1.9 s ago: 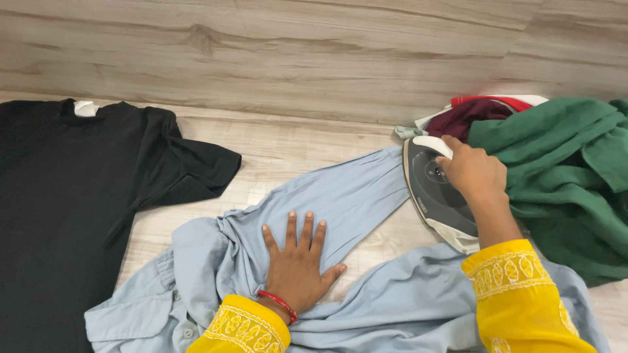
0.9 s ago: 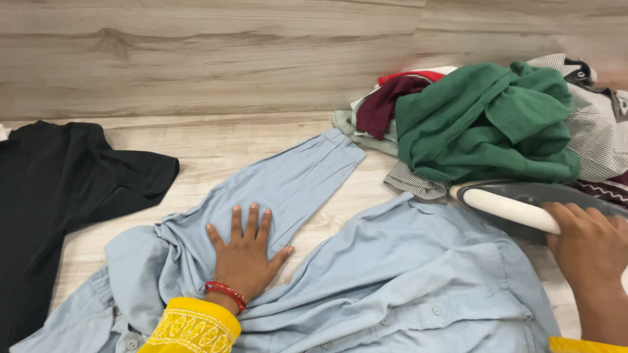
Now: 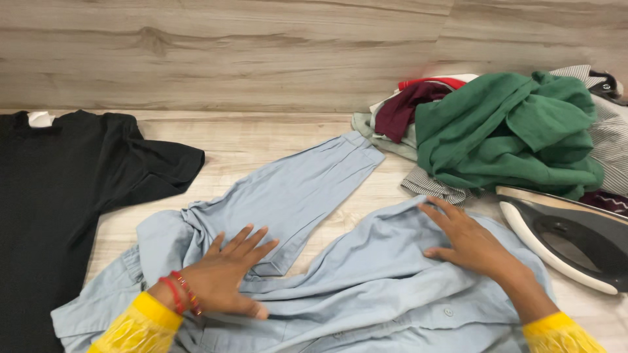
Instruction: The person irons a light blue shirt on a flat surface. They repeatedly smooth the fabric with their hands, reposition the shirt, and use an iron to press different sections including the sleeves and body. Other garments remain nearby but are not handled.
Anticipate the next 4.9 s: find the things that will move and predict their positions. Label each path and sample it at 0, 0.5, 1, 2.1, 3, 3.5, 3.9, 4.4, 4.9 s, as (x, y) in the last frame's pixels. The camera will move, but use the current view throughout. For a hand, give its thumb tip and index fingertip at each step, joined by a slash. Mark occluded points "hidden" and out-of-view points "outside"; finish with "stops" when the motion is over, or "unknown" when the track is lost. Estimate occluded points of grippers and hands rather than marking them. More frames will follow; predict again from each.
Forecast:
light blue shirt: (319, 284) (294, 277) (289, 289) (317, 49) (340, 145) (347, 149) (345, 142) (340, 148) (320, 169)
left hand: (263, 316)/(273, 242) outside/(189, 257) (173, 260)/(178, 209) unknown
right hand: (428, 251)/(422, 200) (384, 221)/(375, 190) (422, 324)/(410, 262) (457, 102)/(485, 72) (350, 148)/(353, 144) (379, 134)/(385, 130) (336, 184)/(339, 165) (437, 184)/(435, 160) (367, 218)/(365, 197)

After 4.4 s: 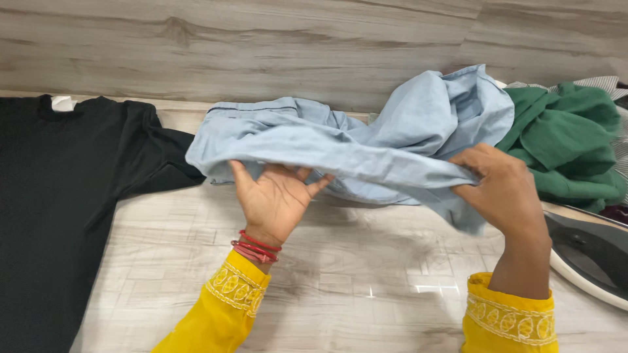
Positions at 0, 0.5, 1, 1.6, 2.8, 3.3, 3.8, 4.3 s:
grey and white iron: (589, 253) (589, 253) (589, 253) (622, 261) (417, 272) (443, 253) (477, 287) (367, 260)
light blue shirt: (353, 147) (330, 167) (331, 167) (333, 167) (330, 170) (330, 170) (334, 183) (333, 175)
left hand: (225, 158)/(288, 133) (199, 162)/(202, 173) (316, 233)/(308, 226) (398, 266)/(388, 245) (335, 201)/(341, 199) (347, 227)/(349, 207) (444, 345)/(445, 309) (302, 180)/(308, 175)
right hand: (450, 189)/(449, 164) (376, 219)/(375, 198) (402, 206)/(401, 186) (548, 269)/(565, 244) (386, 240)/(372, 202) (425, 215)/(434, 194) (454, 235)/(464, 197) (352, 217)/(360, 190)

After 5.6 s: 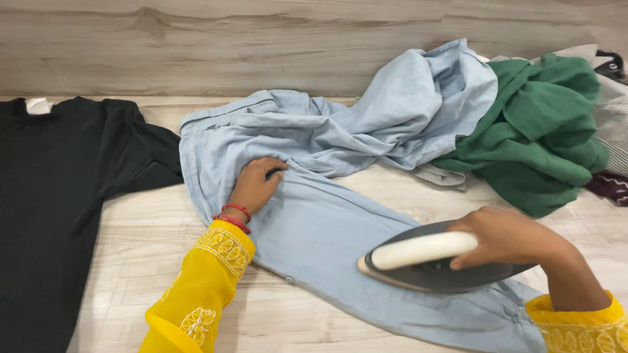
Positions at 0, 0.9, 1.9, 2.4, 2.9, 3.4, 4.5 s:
grey and white iron: (442, 257) (575, 224) (545, 209) stops
light blue shirt: (314, 162) (312, 160) (354, 219) (345, 226) (366, 229) (340, 198) (323, 180)
left hand: (280, 175)/(285, 167) (320, 291)/(328, 285) (259, 334)/(271, 324) (280, 155)/(265, 127) (323, 214)/(332, 176) (273, 74)/(280, 68) (287, 169)/(279, 141)
right hand: (452, 264)/(443, 235) (506, 240)/(522, 218) (557, 286)/(536, 262) (372, 141)/(373, 125) (387, 153)/(387, 146) (397, 150)/(400, 137) (365, 112)/(378, 69)

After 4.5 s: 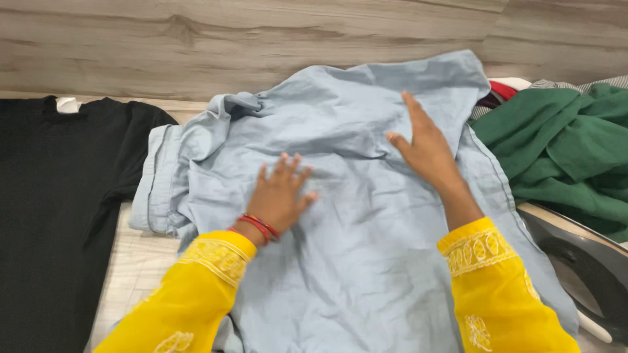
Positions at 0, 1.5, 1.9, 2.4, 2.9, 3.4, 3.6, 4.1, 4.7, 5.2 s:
grey and white iron: (584, 270) (438, 342) (500, 257) (458, 233) (383, 230) (365, 277) (379, 320) (473, 230) (508, 255) (388, 277)
light blue shirt: (343, 206) (333, 224) (333, 224) (333, 224) (333, 224) (333, 224) (333, 224) (333, 224) (349, 227) (383, 245)
left hand: (307, 191)/(300, 161) (345, 243)/(349, 223) (356, 255)/(357, 227) (338, 242)/(342, 216) (306, 208)/(316, 197) (281, 190)/(293, 185) (285, 193)/(293, 187) (332, 243)/(329, 205) (466, 301)/(471, 261) outside/(326, 328)
right hand: (392, 138)/(409, 95) (408, 316)/(389, 272) (487, 229)/(491, 196) (441, 209)/(438, 178) (369, 209)/(363, 179) (381, 288)/(350, 250) (416, 332)/(370, 298) (470, 211)/(468, 186) (488, 230)/(496, 191) (359, 251)/(351, 212)

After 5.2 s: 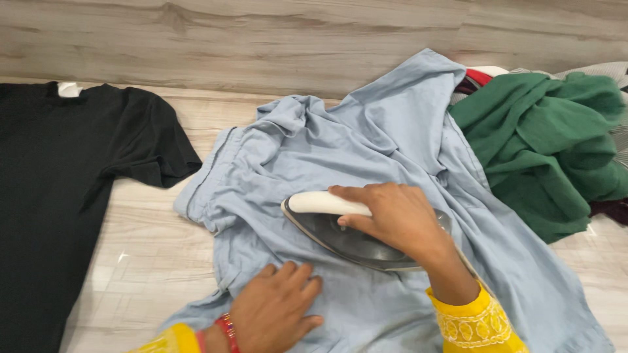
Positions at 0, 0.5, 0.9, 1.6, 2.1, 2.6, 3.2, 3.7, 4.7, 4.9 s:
grey and white iron: (363, 229) (341, 223) (309, 206) (395, 195) (433, 210) (383, 196) (373, 206) (371, 204) (380, 181) (394, 172)
light blue shirt: (368, 216) (364, 203) (367, 203) (367, 203) (371, 216) (374, 218) (366, 211) (365, 210) (364, 207) (359, 207)
left hand: (318, 335)/(314, 296) (258, 245)/(254, 235) (237, 207)/(236, 181) (267, 216)/(253, 179) (329, 312)/(326, 307) (253, 176)/(240, 167) (255, 85)/(252, 78) unknown
right hand: (344, 220)/(337, 184) (336, 216)/(325, 187) (283, 192)/(283, 165) (384, 181)/(383, 152) (425, 208)/(423, 171) (376, 177)/(376, 142) (358, 179)/(357, 153) (356, 179)/(356, 153) (373, 153)/(376, 130) (387, 142)/(394, 120)

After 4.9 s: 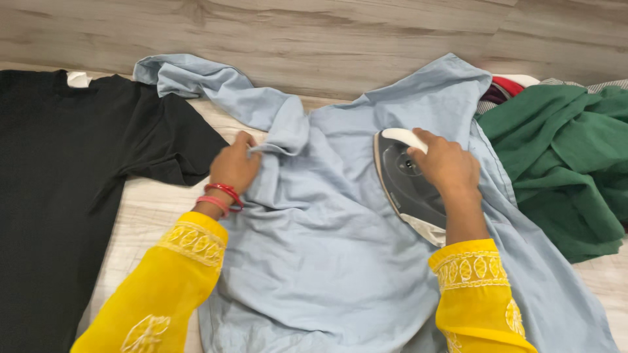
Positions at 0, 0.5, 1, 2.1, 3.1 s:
grey and white iron: (414, 184) (417, 191) (363, 209) (301, 166) (403, 187)
light blue shirt: (373, 218) (362, 220) (357, 224) (365, 214) (365, 214)
left hand: (262, 154)/(249, 145) (327, 293)/(333, 261) outside/(373, 351) (217, 149)/(217, 135) (315, 230)/(318, 195)
right hand: (409, 152)/(417, 130) (414, 163)/(419, 140) (355, 199)/(347, 161) (282, 147)/(278, 123) (393, 163)/(396, 134)

